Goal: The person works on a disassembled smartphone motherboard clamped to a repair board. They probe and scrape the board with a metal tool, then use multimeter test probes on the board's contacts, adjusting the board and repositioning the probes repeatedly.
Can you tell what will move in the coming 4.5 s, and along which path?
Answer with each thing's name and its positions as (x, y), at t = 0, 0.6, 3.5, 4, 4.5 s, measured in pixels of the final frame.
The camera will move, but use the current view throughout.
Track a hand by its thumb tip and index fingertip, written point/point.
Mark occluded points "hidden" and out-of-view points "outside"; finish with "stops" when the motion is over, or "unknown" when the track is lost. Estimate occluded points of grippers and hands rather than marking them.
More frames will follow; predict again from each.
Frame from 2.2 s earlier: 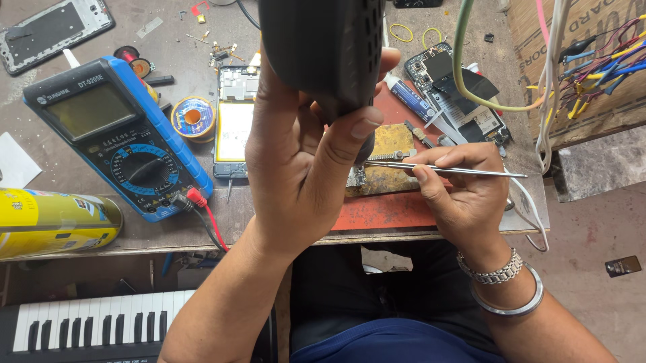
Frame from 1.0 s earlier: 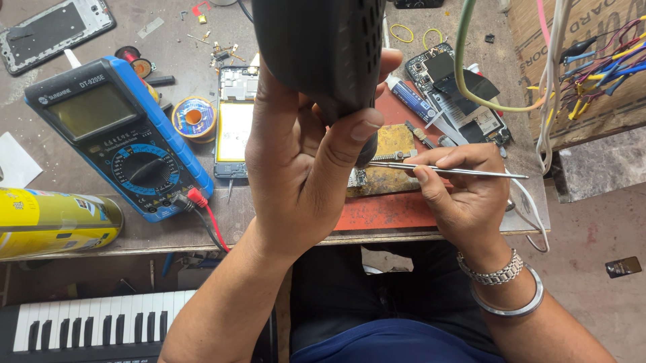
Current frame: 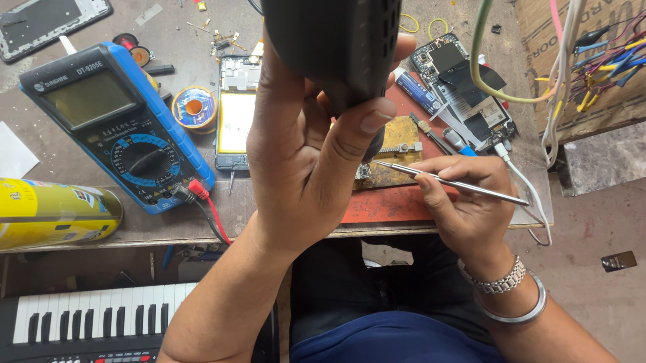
black hot air gun: (338, 52) (331, 36) hidden hidden hidden
metal tweezers: (451, 184) (468, 179) (510, 202) (507, 195) (531, 214)
left hand: (377, 113)/(326, 33) (389, 107)/(345, 35) unknown
right hand: (426, 177)/(453, 168) (443, 173)/(473, 164) (487, 180)/(512, 167) (487, 194)/(502, 184) (508, 211)/(527, 200)

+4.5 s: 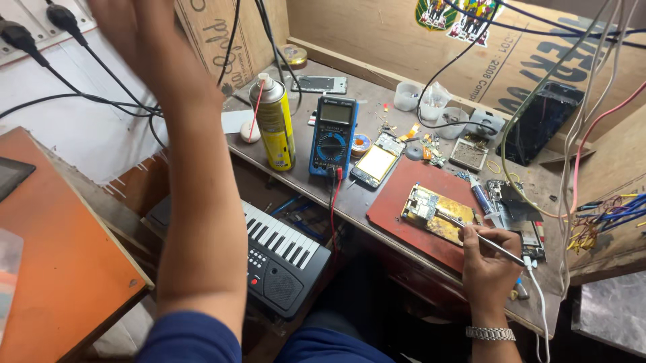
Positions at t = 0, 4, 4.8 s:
right hand: (469, 229)/(484, 232) (473, 233)/(482, 238) (479, 221)/(486, 220)

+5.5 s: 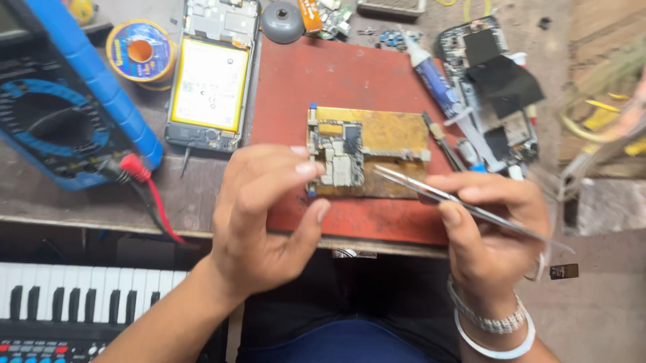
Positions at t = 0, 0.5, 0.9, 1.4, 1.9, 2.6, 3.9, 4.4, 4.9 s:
metal tweezers: (464, 207) (460, 198) (450, 207) (442, 204) (440, 203) (440, 202) (442, 201) (442, 200) (449, 200)
left hand: (322, 198)/(303, 170) (307, 174)/(285, 152) (312, 171)/(290, 152) (314, 169)/(291, 150) stops
right hand: (451, 202)/(476, 196) (448, 194)/(474, 194) (442, 199)/(472, 198) (429, 200)/(451, 186) (424, 197)/(448, 183) (425, 196)/(450, 181) stops

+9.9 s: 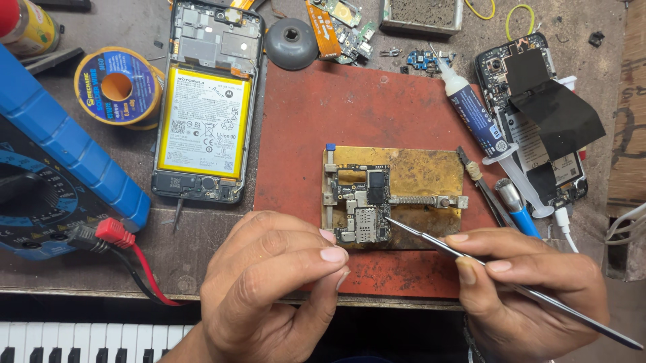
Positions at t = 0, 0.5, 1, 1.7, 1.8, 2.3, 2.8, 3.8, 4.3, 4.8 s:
metal tweezers: (507, 280) (521, 290) (556, 335) (509, 316) (501, 318) (492, 314) (495, 316) stops
left hand: (345, 257)/(327, 249) (347, 271)/(333, 265) (373, 362)/outside (360, 303)/(357, 307) (361, 296)/(355, 298) (364, 290)/(358, 290) (364, 292)/(359, 289) (361, 289)/(355, 283) stops
right hand: (467, 257)/(511, 252) (484, 261)/(526, 270) (504, 313)/(550, 312) (466, 288)/(481, 274) (460, 290)/(471, 273) (449, 286)/(466, 271) (445, 282)/(463, 268) stops

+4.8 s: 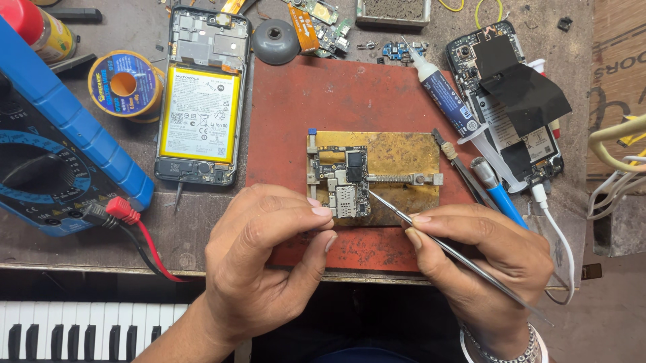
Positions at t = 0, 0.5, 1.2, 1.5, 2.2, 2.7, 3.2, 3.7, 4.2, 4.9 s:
metal tweezers: (457, 256) (456, 257) (456, 257) (457, 257) (459, 258) (460, 258) (484, 273) (504, 326) (508, 298) (528, 308)
left hand: (333, 229)/(319, 212) (332, 230)/(319, 213) (332, 230)/(319, 213) (332, 230)/(319, 213) (332, 232)/(318, 215) (333, 229)/(318, 215) (335, 249)/(330, 238) (350, 291)/(353, 292) outside (246, 349)/(236, 313)
right hand: (416, 233)/(424, 216) (415, 232)/(423, 217) (415, 230)/(425, 216) (415, 230)/(425, 216) (416, 232)/(424, 217) (418, 233)/(428, 219) (441, 231)/(459, 221) (457, 282)/(471, 264) (464, 264)/(495, 251) (498, 306)/(527, 269)

